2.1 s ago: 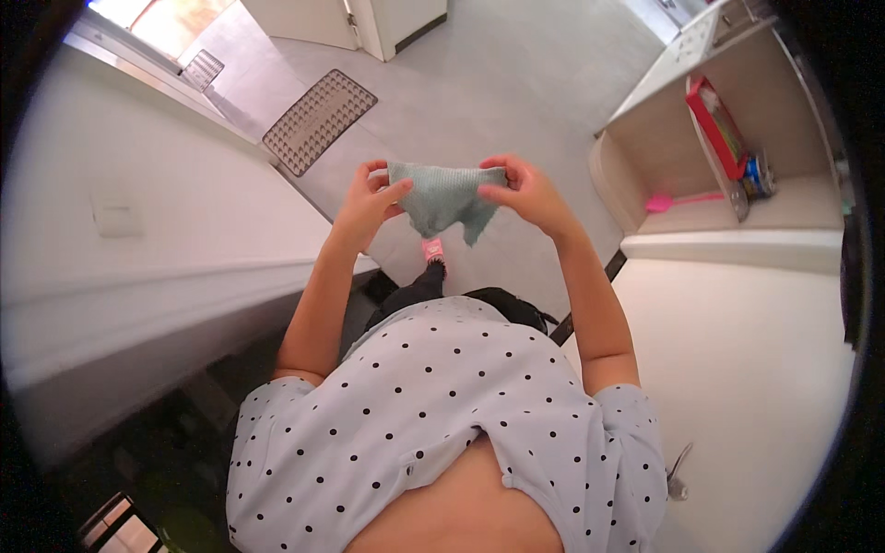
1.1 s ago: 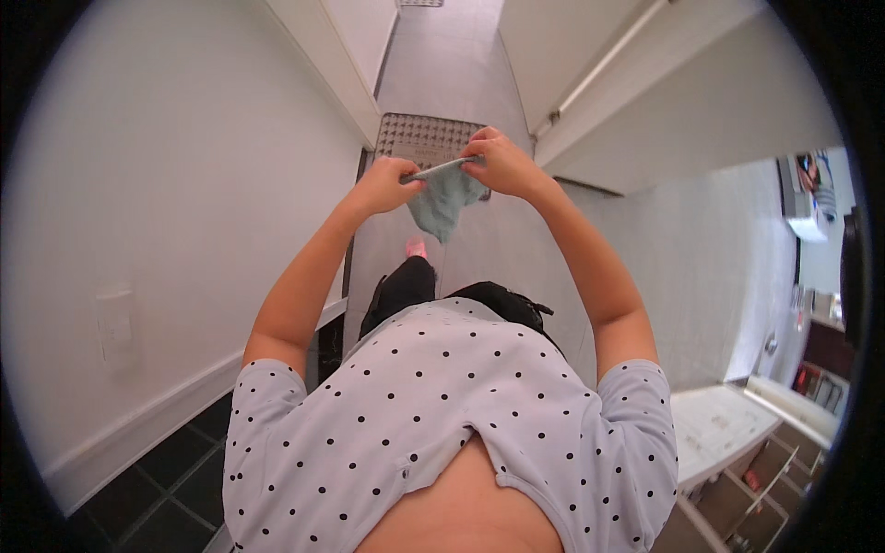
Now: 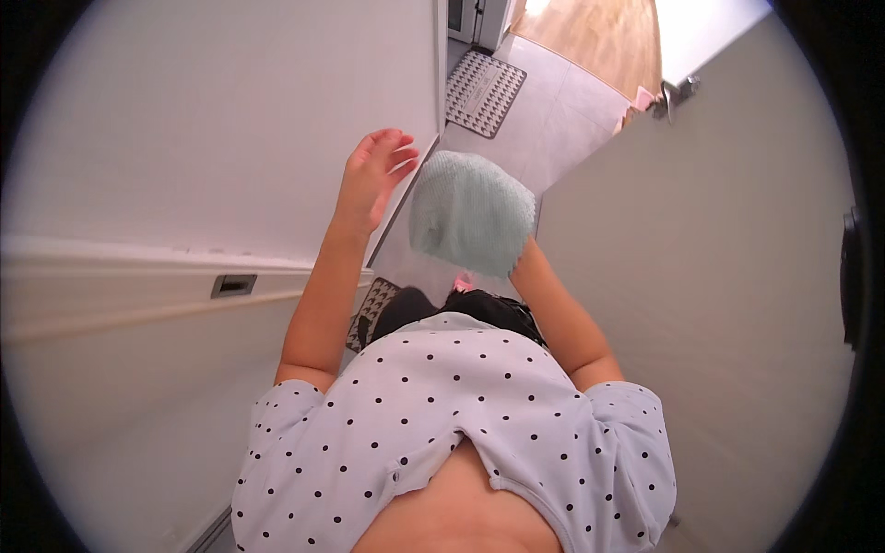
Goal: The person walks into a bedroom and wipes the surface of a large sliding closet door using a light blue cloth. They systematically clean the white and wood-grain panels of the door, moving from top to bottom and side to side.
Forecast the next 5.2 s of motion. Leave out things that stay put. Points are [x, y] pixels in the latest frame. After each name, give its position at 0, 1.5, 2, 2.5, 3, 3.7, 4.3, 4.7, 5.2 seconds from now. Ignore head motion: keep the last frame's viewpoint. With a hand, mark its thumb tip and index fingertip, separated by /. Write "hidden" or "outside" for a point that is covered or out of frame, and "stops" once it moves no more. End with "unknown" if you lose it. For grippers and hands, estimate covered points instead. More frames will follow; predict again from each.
light blue cloth: [470, 212] outside outside outside outside outside outside outside outside
left hand: [393, 134]/[408, 138] outside outside outside outside outside outside outside outside
right hand: [455, 206]/[440, 187] outside outside outside outside outside outside outside outside

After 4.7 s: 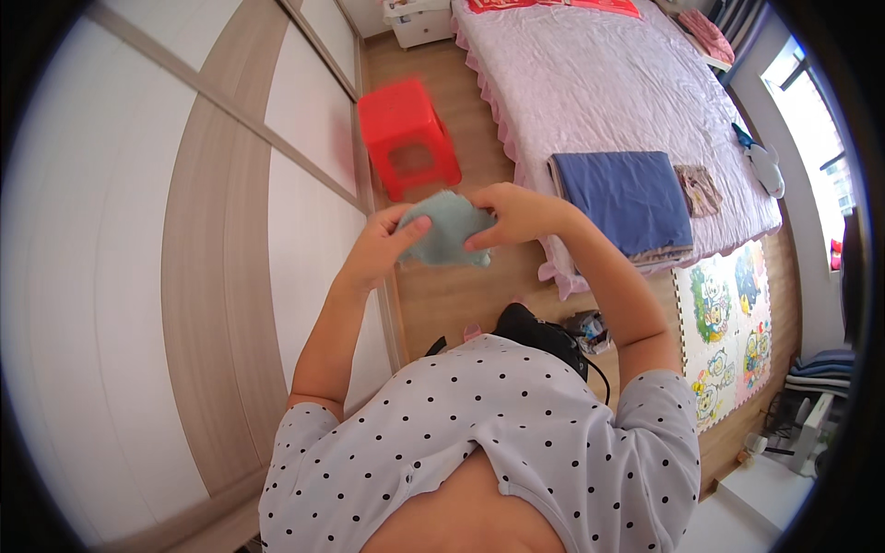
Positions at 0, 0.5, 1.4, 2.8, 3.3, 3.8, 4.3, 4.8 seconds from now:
light blue cloth: [447, 229] [453, 75] outside outside outside outside outside outside
red plastic stool: [408, 134] [408, 134] [408, 134] [408, 134] [408, 134] [408, 134] [408, 134] [396, 116]
left hand: [429, 221]/[437, 217] [421, 70]/[408, 66] outside [347, 14]/[356, 21] outside [379, 15]/[383, 20] [398, 38]/[398, 44] [408, 96]/[403, 114]
right hand: [472, 243]/[462, 222] [454, 61]/[448, 57] outside outside outside outside outside outside

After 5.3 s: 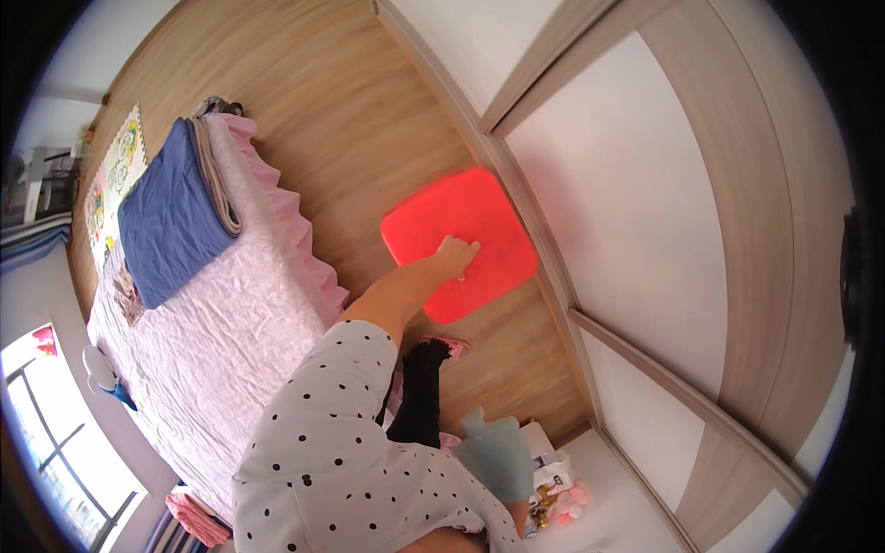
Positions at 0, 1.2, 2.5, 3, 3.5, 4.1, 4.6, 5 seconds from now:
light blue cloth: [494, 456] [502, 358] hidden hidden hidden hidden hidden hidden
left hand: [456, 278]/[465, 244] [400, 227]/[399, 258] [489, 118]/[495, 134] outside unknown
right hand: [488, 442]/[487, 427] [456, 335]/[461, 323] unknown

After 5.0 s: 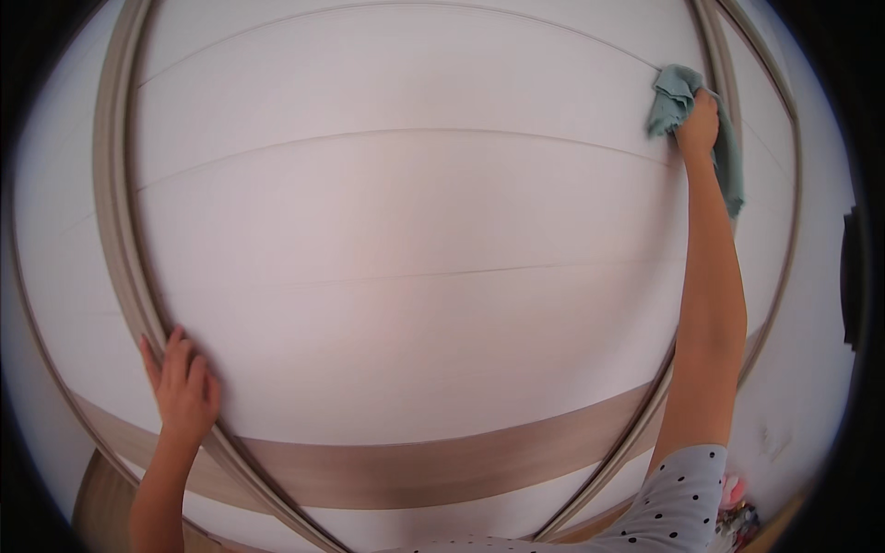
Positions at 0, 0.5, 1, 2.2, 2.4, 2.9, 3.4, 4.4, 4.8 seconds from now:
light blue cloth: [689, 118] [272, 215] [371, 166] [340, 202] [240, 226] [619, 214] [246, 303] [689, 284] [687, 282]
white and wood-grain sliding closet door: [408, 249] [444, 285] [444, 285] [444, 285] [444, 285] [440, 304] [452, 302] [469, 300] [475, 296]
left hand: [202, 371]/[201, 363] [247, 379]/[236, 341] [254, 360]/[246, 317] [254, 365]/[233, 323] [253, 370]/[240, 350] [214, 361]/[177, 326] [232, 369]/[194, 338] [191, 362]/[175, 340] [162, 373]/[166, 337]
right hand: [677, 90]/[693, 85] [227, 176]/[228, 165] [321, 130]/[324, 121] [280, 193]/[277, 143] [201, 233]/[190, 187] [594, 161]/[612, 129] [210, 302]/[190, 266] [685, 249]/[704, 231] [691, 249]/[708, 233]

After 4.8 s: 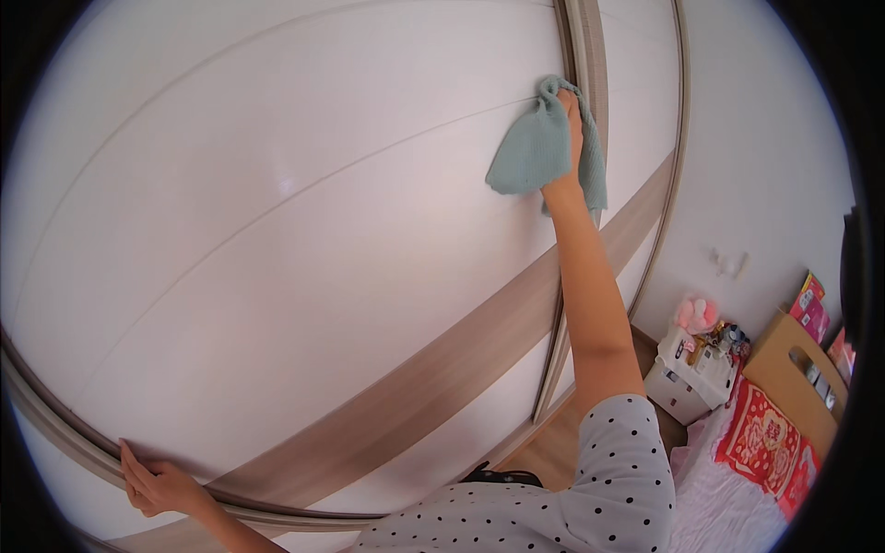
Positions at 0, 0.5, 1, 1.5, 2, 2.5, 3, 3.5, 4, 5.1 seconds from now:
light blue cloth: [542, 145] [391, 239] [466, 254] [433, 300] [476, 283] [398, 397] [405, 460] [343, 508] [347, 503] [359, 502]
white and wood-grain sliding closet door: [318, 249] [290, 384] stops
left hand: [138, 474]/[119, 443] [140, 468]/[118, 437] [294, 480]/[298, 462] [331, 456]/[329, 439] [328, 456]/[324, 438] [305, 461]/[299, 437] [327, 460]/[343, 448] [298, 497]/[299, 491] [298, 508]/[289, 507] [264, 502]/[263, 502]
right hand: [536, 111]/[552, 89] [369, 209]/[361, 181] [437, 241]/[431, 218] [418, 299]/[408, 278] [453, 283]/[444, 251] [394, 359]/[370, 340] [421, 408]/[400, 402] [388, 467]/[381, 465] [388, 473]/[381, 464] [419, 436]/[397, 436]

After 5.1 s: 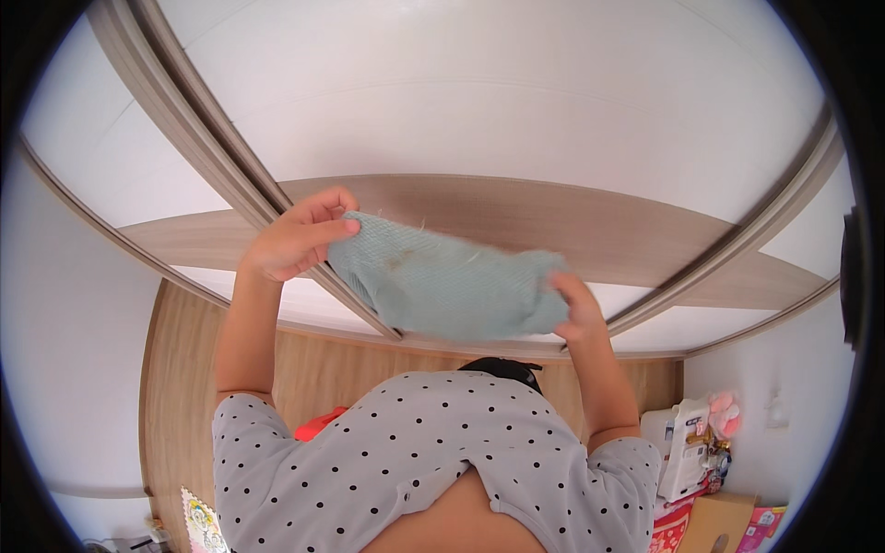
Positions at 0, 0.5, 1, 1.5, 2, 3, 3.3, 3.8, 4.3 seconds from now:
light blue cloth: [445, 283] [456, 296] [451, 306] [456, 158] [333, 126] [360, 189] [336, 62] [304, 14] [387, 199]
white and wood-grain sliding closet door: [477, 118] [477, 118] [477, 118] [477, 118] [479, 78] [535, 93] [540, 93] [576, 74] [536, 76]
left hand: [354, 220]/[351, 220] [406, 225]/[406, 233] [408, 242]/[409, 230] [358, 201]/[326, 159] [420, 236]/[403, 190] [330, 176]/[333, 149] [330, 179]/[329, 153] [338, 175]/[336, 150] [331, 178]/[331, 154]
right hand: [543, 267]/[516, 253] [482, 266]/[455, 252] [434, 301]/[419, 281] [457, 175]/[450, 152] [360, 186]/[339, 170] [345, 174]/[344, 166] [320, 115]/[323, 116] unknown

